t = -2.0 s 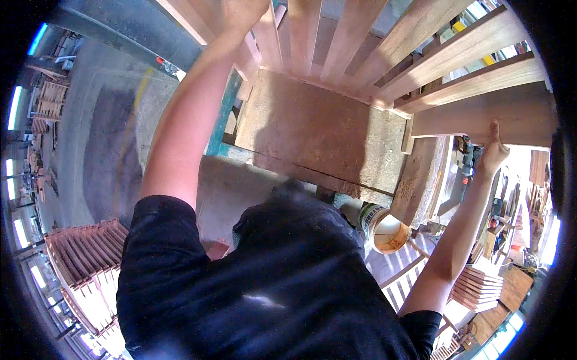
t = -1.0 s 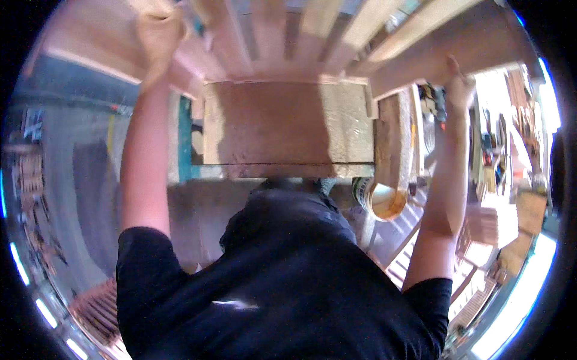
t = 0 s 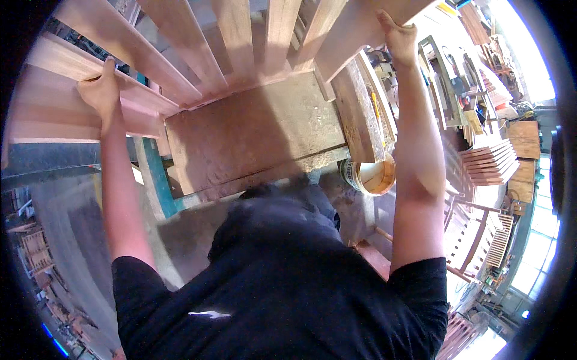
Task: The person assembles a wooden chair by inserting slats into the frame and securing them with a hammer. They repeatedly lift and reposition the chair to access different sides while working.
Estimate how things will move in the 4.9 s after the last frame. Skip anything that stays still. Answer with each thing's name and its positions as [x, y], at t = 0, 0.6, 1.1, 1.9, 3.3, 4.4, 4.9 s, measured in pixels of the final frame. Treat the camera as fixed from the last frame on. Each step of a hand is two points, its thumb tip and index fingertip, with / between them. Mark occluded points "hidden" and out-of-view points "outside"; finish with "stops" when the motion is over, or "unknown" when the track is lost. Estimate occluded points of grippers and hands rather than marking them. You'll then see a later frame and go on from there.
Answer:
slatted wooden chair frame: [215, 36] [216, 48] [224, 38] [212, 18] [218, 15] [221, 23] [216, 41]
right hand: [379, 12]/[382, 11] [387, 16]/[392, 18] [391, 18]/[391, 17] [395, 16]/[394, 16] [393, 16]/[392, 20] [393, 18]/[393, 19] [384, 128]/[391, 128]

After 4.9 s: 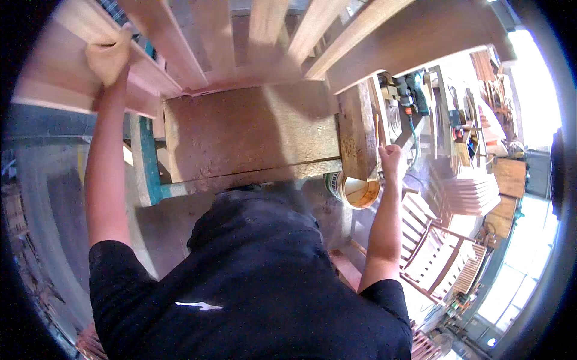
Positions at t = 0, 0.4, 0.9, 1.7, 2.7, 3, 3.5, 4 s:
slatted wooden chair frame: [239, 31] [237, 33] [227, 14] [206, 2] [232, 22] [227, 10] [230, 14] [241, 18]
yellow pencil: [379, 129] [373, 130] [336, 131] hidden [330, 95] [222, 119] [212, 134] hidden
left hand: [131, 24]/[122, 41] [125, 23]/[117, 36] [119, 29]/[107, 41] [104, 42]/[96, 53] [121, 49]/[117, 60] [140, 30]/[132, 38] [142, 23]/[107, 25] [158, 59]/[143, 65]
right hand: [381, 147]/[387, 149] [371, 151]/[374, 153] [338, 147]/[342, 144] [320, 90]/[318, 92] [332, 104]/[331, 107] [241, 125]/[236, 118] [233, 142]/[238, 137] unknown

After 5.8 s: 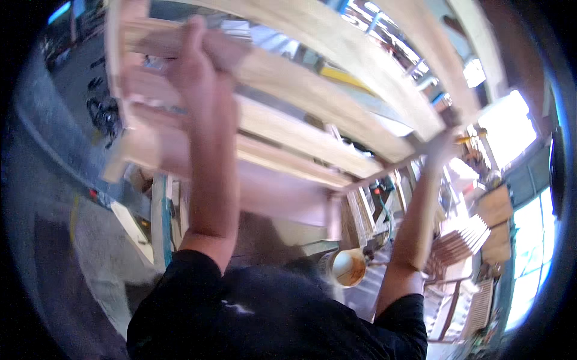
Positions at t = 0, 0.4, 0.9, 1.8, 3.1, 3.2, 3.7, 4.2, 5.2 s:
slatted wooden chair frame: [302, 99] [273, 106] [257, 116] [278, 130] [277, 142] [269, 142] [263, 133] [264, 133] [261, 130]
yellow pencil: [467, 138] [310, 179] [281, 187] [368, 184] [367, 157] stops
left hand: [196, 23]/[188, 23] [231, 27]/[197, 9] [258, 85]/[231, 69] [271, 110]/[259, 93] [150, 160]/[148, 163] stops
right hand: [440, 132]/[448, 131] [298, 169]/[291, 173] [266, 184]/[263, 193] [354, 173]/[363, 169] [349, 162]/[354, 166] [348, 162]/[352, 165] [349, 162]/[353, 163] [348, 161]/[354, 164] [349, 161]/[355, 168]

